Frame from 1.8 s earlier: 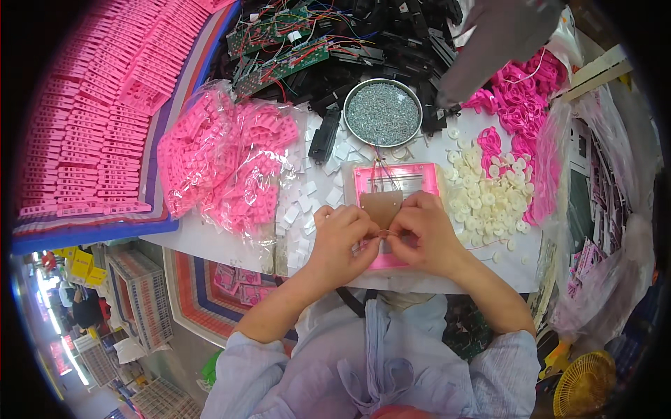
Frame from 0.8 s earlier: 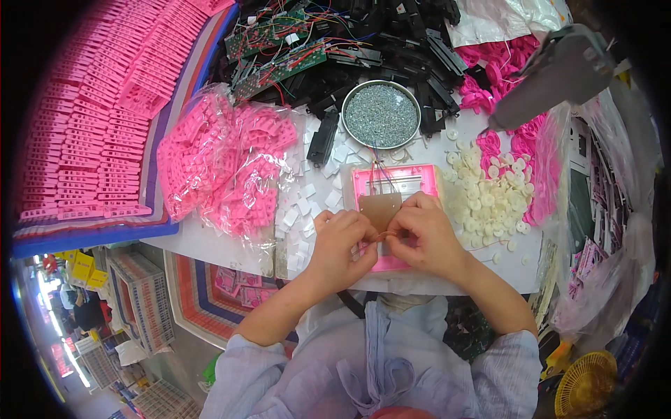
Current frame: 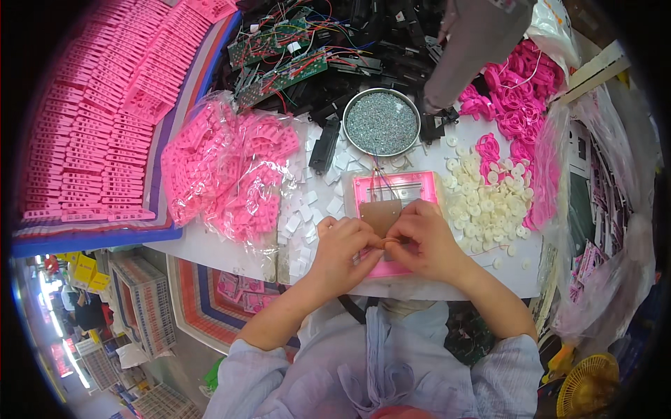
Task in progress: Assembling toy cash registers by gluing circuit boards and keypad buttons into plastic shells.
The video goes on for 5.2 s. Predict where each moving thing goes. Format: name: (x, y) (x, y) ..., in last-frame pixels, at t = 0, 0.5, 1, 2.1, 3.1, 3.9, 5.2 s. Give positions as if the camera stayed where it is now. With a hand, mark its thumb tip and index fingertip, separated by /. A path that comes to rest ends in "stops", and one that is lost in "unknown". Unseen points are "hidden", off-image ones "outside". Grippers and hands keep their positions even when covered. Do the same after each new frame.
left hand: (376, 254)/(377, 246) (374, 255)/(377, 247) (376, 254)/(377, 246) (378, 238)/(380, 239) (383, 244)/(381, 242) (380, 256)/(380, 247) (355, 266)/(351, 262)
right hand: (392, 248)/(393, 243) (395, 250)/(394, 244) (394, 249)/(394, 242) (389, 260)/(390, 253) (389, 264)/(390, 256) (394, 267)/(389, 256) (393, 269)/(385, 251)

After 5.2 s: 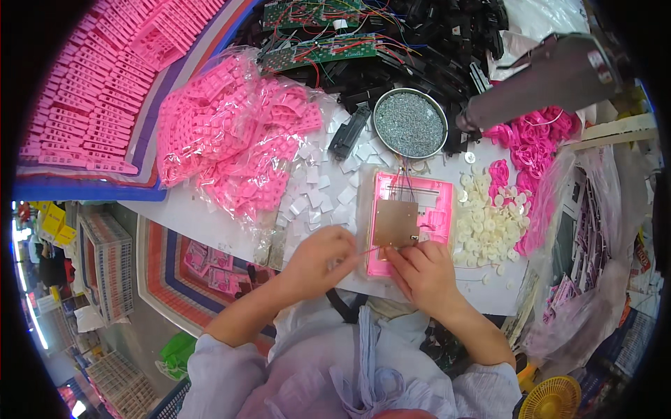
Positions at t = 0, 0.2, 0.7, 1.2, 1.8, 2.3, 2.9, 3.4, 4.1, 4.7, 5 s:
left hand: (358, 262)/(353, 257) (371, 216)/(375, 230) (380, 243)/(386, 246) (403, 274)/(403, 268) (390, 281)/(404, 275) (391, 286)/(422, 276) (397, 274)/(420, 262) (400, 190)/(392, 168) (402, 185)/(401, 171) (388, 172)/(388, 166) (404, 196)/(409, 190)
right hand: (393, 270)/(390, 251) (389, 277)/(383, 250) (395, 281)/(390, 258) (416, 267)/(409, 247) (425, 283)/(427, 280) (430, 282)/(432, 274) (421, 201)/(426, 193) (434, 193)/(434, 194) (415, 187)/(409, 168) (420, 185)/(424, 180) (422, 211)/(424, 206)

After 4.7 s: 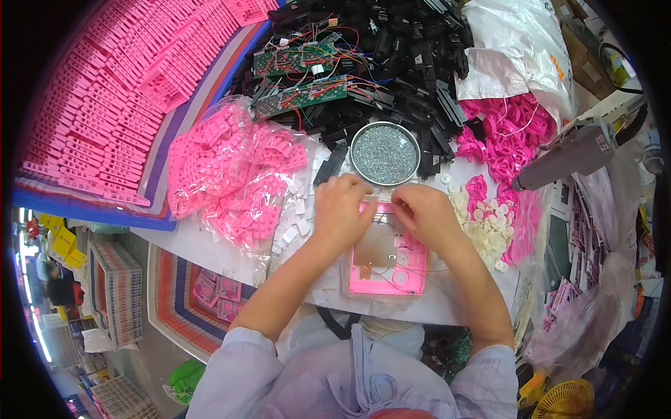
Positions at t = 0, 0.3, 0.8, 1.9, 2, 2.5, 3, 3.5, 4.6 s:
black plastic mechanism: hidden hidden hidden hidden hidden hidden hidden (420, 135) (439, 144)
left hand: (368, 200)/(367, 194) (383, 220)/(386, 214) (390, 232)/(391, 228) (393, 224)/(387, 223) (393, 224)/(387, 223) (396, 228)/(395, 222) (375, 191)/(368, 186) (381, 226)/(379, 221) (376, 230)/(374, 227)
right hand: (396, 208)/(399, 204) (402, 232)/(404, 228) (403, 257)/(407, 251) (405, 237)/(409, 231) (405, 238)/(409, 232) (409, 258)/(405, 243) (403, 254)/(400, 232) (394, 225)/(398, 220) (446, 163)/(445, 138)

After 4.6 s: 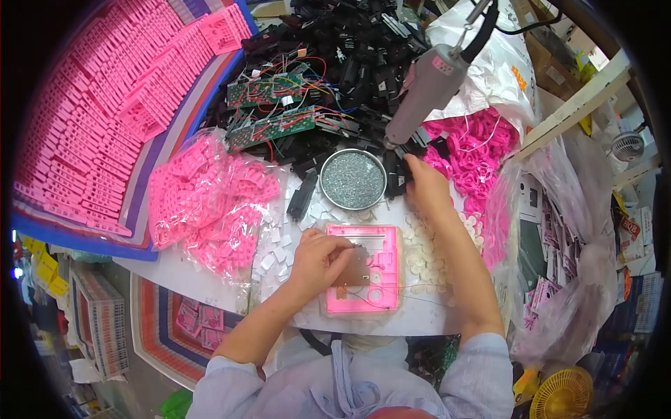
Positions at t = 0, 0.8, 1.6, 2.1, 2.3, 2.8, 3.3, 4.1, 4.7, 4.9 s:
black plastic mechanism: (403, 166) (356, 264) (358, 264) (356, 265) (354, 265) (350, 265) (354, 267) (362, 263) stops
gray electric screwdriver: (427, 92) (427, 92) (427, 92) (427, 92) (427, 92) (427, 92) (427, 92) (463, 141) (469, 184) (486, 230)
left hand: (348, 253)/(346, 249) (345, 251)/(343, 248) (347, 261)/(347, 255) (347, 265)/(349, 257) (353, 259)/(350, 255) (354, 258)/(351, 253) (360, 255)/(356, 252) (351, 192)/(354, 186) (360, 178)/(349, 181) (367, 248)/(359, 245)
right hand: (411, 183)/(409, 158) (386, 270)/(385, 250) (375, 279)/(368, 254) (374, 279)/(364, 259) (375, 279)/(365, 260) (374, 278)/(367, 259) (380, 280)/(371, 259) (416, 162)/(412, 132) (419, 203)/(424, 175) (421, 239)/(429, 208)

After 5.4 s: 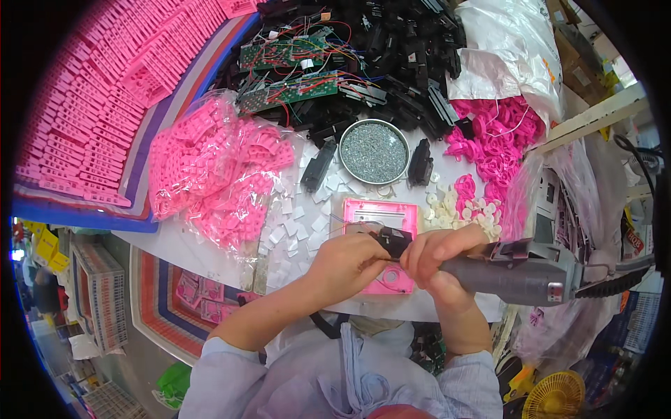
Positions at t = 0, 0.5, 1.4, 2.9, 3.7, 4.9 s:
black plastic mechanism: (390, 242) (381, 244) (369, 249) (379, 213) (379, 213) (391, 214)
gray electric screwdriver: (503, 272) (490, 255) (459, 276) (524, 132) (485, 164) (473, 192)
left hand: (383, 264)/(385, 255) (371, 262)/(376, 232) (369, 266)/(372, 241) (373, 255)/(371, 215) (388, 175)/(378, 172) (387, 228)/(389, 215)
right hand: (428, 281)/(443, 250) (418, 250)/(432, 226) (379, 256)/(387, 245) (398, 228)/(397, 206) (441, 191)/(444, 147) (417, 190)/(431, 177)

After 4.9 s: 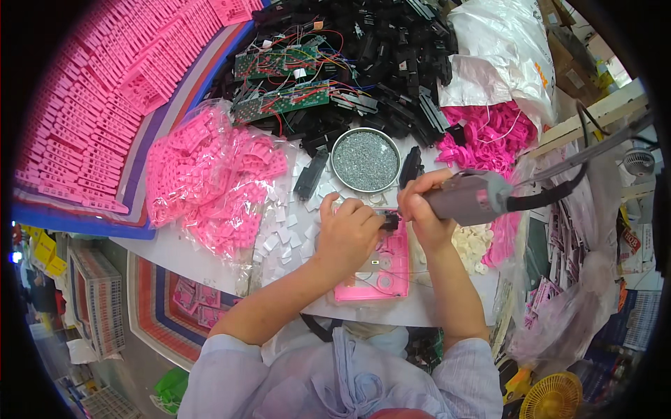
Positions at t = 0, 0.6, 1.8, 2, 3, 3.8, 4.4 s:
pink shell with brown circuit board: (372, 258) (370, 257) (236, 319) (219, 326) hidden hidden hidden
gray electric screwdriver: (463, 199) (453, 148) (496, 155) stops
pink shell with keypad holes: hidden (134, 92) (134, 92) (134, 92) (105, 92) (364, 217) (370, 231)
left hand: (380, 235)/(382, 222) (371, 234)/(376, 210) (360, 296)/(374, 267) (224, 137)/(217, 121) (87, 115)/(87, 109) (314, 242)/(319, 209) (340, 252)/(335, 221)
right hand: (408, 198)/(422, 185) (429, 167)/(425, 138) (392, 255)/(393, 246) (419, 257)/(422, 242) (479, 270)/(481, 265) (528, 208)/(534, 205) (394, 255)/(414, 228)

